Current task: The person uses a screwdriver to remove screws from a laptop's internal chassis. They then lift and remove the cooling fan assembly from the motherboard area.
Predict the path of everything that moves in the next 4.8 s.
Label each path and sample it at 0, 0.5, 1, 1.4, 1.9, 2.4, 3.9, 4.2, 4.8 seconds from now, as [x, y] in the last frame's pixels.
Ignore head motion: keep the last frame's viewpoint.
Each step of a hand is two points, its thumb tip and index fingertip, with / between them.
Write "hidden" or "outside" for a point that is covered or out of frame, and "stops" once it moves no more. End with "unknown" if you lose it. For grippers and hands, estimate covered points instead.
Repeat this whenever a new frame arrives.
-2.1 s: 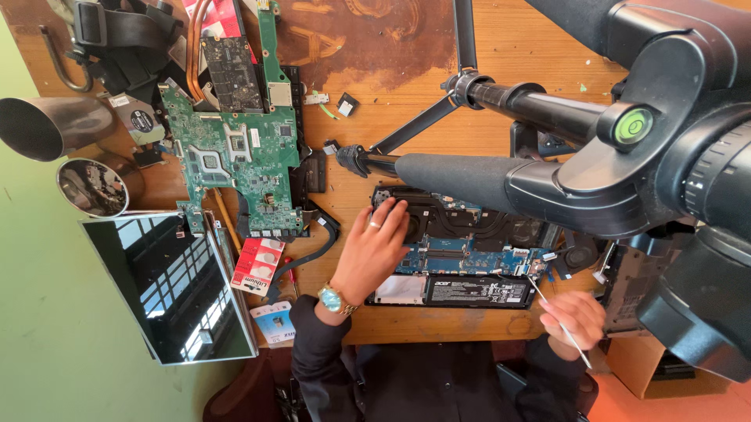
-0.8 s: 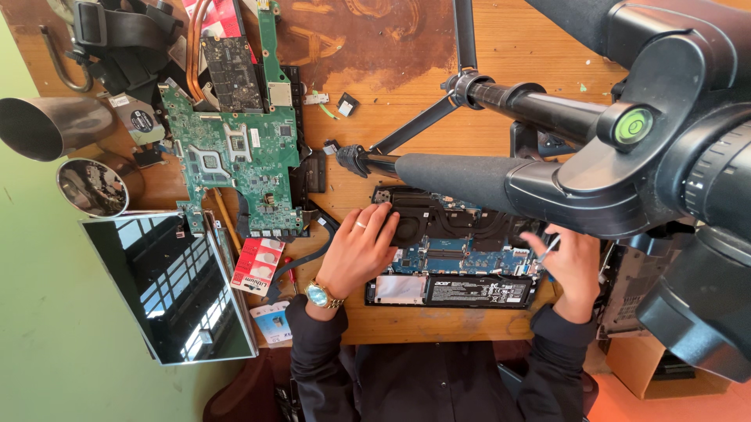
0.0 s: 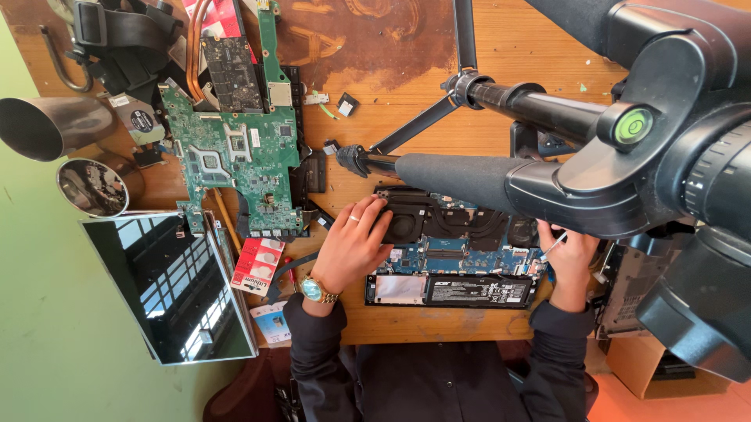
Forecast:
thin metal pry tool: [552, 247] [550, 240] [596, 266] [589, 260] [576, 256] stops
laptop bottom cover: [634, 287] [634, 287] [634, 287] [634, 287] [638, 269] [629, 269] [699, 376] [644, 299] [662, 346]
left hand: [389, 247]/[388, 211] [403, 242]/[394, 213] [405, 239]/[393, 212] [458, 248]/[466, 230] [504, 243]/[507, 206] [503, 241]/[503, 210] [511, 245]/[514, 210] [470, 236]/[479, 212] [636, 315]/[681, 266]
right hand: [537, 215]/[552, 216] [536, 220]/[554, 205] [597, 248]/[603, 260] [575, 267]/[591, 278] [603, 272]/[620, 276] [617, 265]/[632, 268] [652, 324]/[665, 319] [636, 304]/[651, 303] [642, 313]/[655, 317]

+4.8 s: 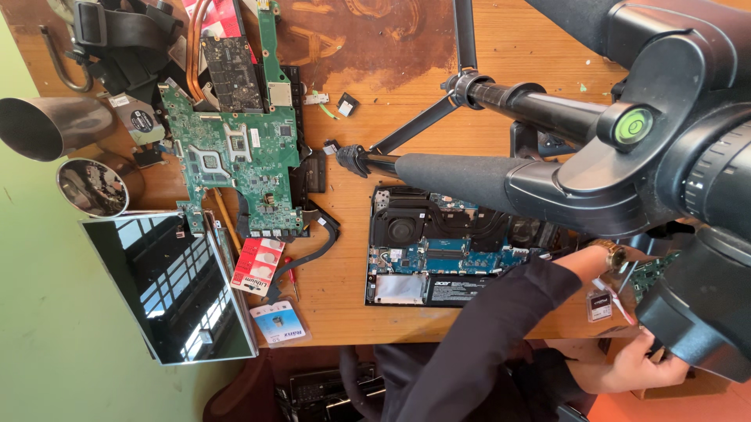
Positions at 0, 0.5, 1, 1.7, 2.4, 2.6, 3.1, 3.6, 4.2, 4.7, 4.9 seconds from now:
red and white screwdriver: hidden [587, 323] [511, 363] [570, 285] [566, 286] [562, 282] [556, 281] [554, 279] [561, 282] [556, 278] [554, 278]
laptop bottom cover: [659, 346] [630, 293] [622, 283] stops
left hand: [634, 315]/[679, 266] [576, 312]/[597, 294] [508, 354]/[530, 350] [567, 304]/[582, 271] [517, 260]/[535, 261] [526, 263]/[532, 261] [522, 267]/[532, 265] [523, 268]/[529, 264] [524, 272]/[520, 263] stops
right hand: [640, 313]/[653, 317] [608, 297]/[615, 304] [536, 315]/[563, 297] [593, 258]/[583, 250] [509, 249]/[513, 242] [506, 244]/[508, 239] stops

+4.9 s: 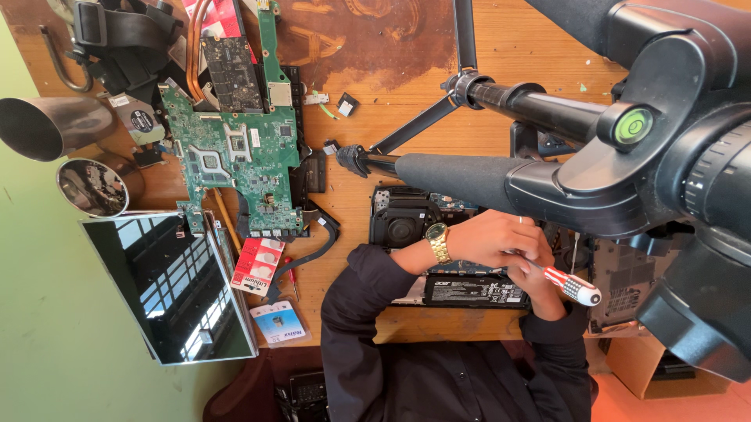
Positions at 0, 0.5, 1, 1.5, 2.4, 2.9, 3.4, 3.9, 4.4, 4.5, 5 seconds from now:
red and white screwdriver: [556, 278] [556, 288] [557, 293] [551, 294] [545, 296] [550, 284] [554, 292] [545, 290] [552, 292] stops
left hand: [528, 272]/[525, 260] [522, 273]/[536, 274] [519, 269]/[523, 271] [520, 274]/[514, 260] [517, 283]/[515, 263] [514, 265]/[519, 259] [516, 272]/[524, 268] [520, 272]/[524, 263] [515, 273]/[539, 275] [513, 270]/[529, 270] [518, 273]/[541, 275]
right hand: [504, 246]/[511, 243] [500, 256]/[511, 244] [508, 248]/[515, 246] [508, 253]/[519, 257] [504, 255]/[523, 258] [504, 249]/[514, 251] stops

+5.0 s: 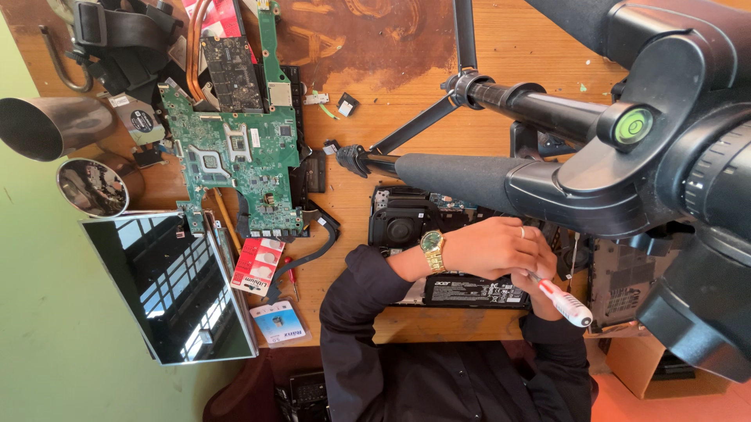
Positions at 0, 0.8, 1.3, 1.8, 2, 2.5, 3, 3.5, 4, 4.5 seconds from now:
left hand: [518, 273]/[542, 274] [517, 277]/[524, 275] [522, 275]/[535, 275] [523, 275]/[529, 269] stops
right hand: [508, 253]/[515, 250] [508, 258]/[517, 254] [509, 255]/[517, 254] [504, 254]/[516, 250] [533, 284]/[545, 267] [584, 337]/[594, 324] [586, 345]/[582, 325] [577, 334]/[571, 317] [573, 335]/[570, 316] [574, 341]/[561, 319]

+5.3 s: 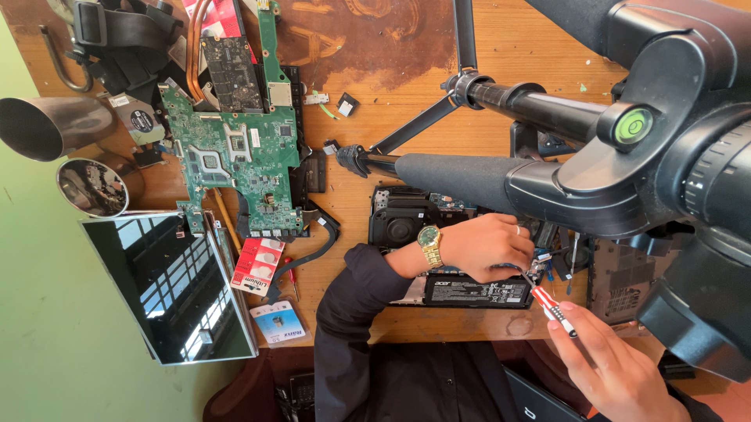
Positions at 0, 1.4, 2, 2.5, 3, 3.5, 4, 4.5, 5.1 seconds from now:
right hand: [573, 344]/[557, 314] [571, 344]/[558, 320] [561, 338]/[556, 313] [569, 340]/[553, 315] [565, 341]/[550, 318] [571, 344]/[553, 319] [555, 336]/[560, 311] [563, 342]/[547, 318] [566, 349]/[548, 327]

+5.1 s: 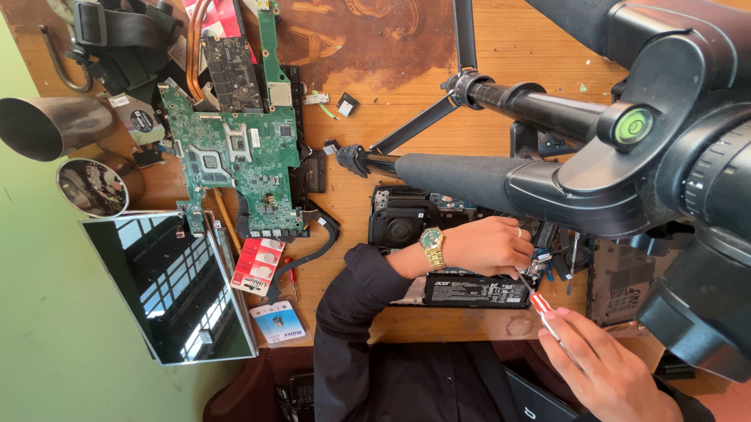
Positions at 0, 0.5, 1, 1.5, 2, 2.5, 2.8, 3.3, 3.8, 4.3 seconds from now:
left hand: [513, 283]/[519, 269] [513, 275]/[517, 262] [512, 278]/[516, 263] [509, 273]/[516, 258] [520, 271]/[516, 259] [518, 273]/[515, 258] [521, 275]/[517, 260] [514, 265]/[523, 264] [518, 270]/[517, 257] [509, 264]/[514, 257]
right hand: [566, 349]/[548, 328] [553, 339]/[547, 314] [545, 328]/[555, 304] [562, 323]/[550, 307] [549, 320]/[551, 300] [554, 328]/[542, 306] [556, 324]/[547, 301] [563, 322]/[556, 307] [544, 322]/[555, 297] [554, 319]/[546, 300]

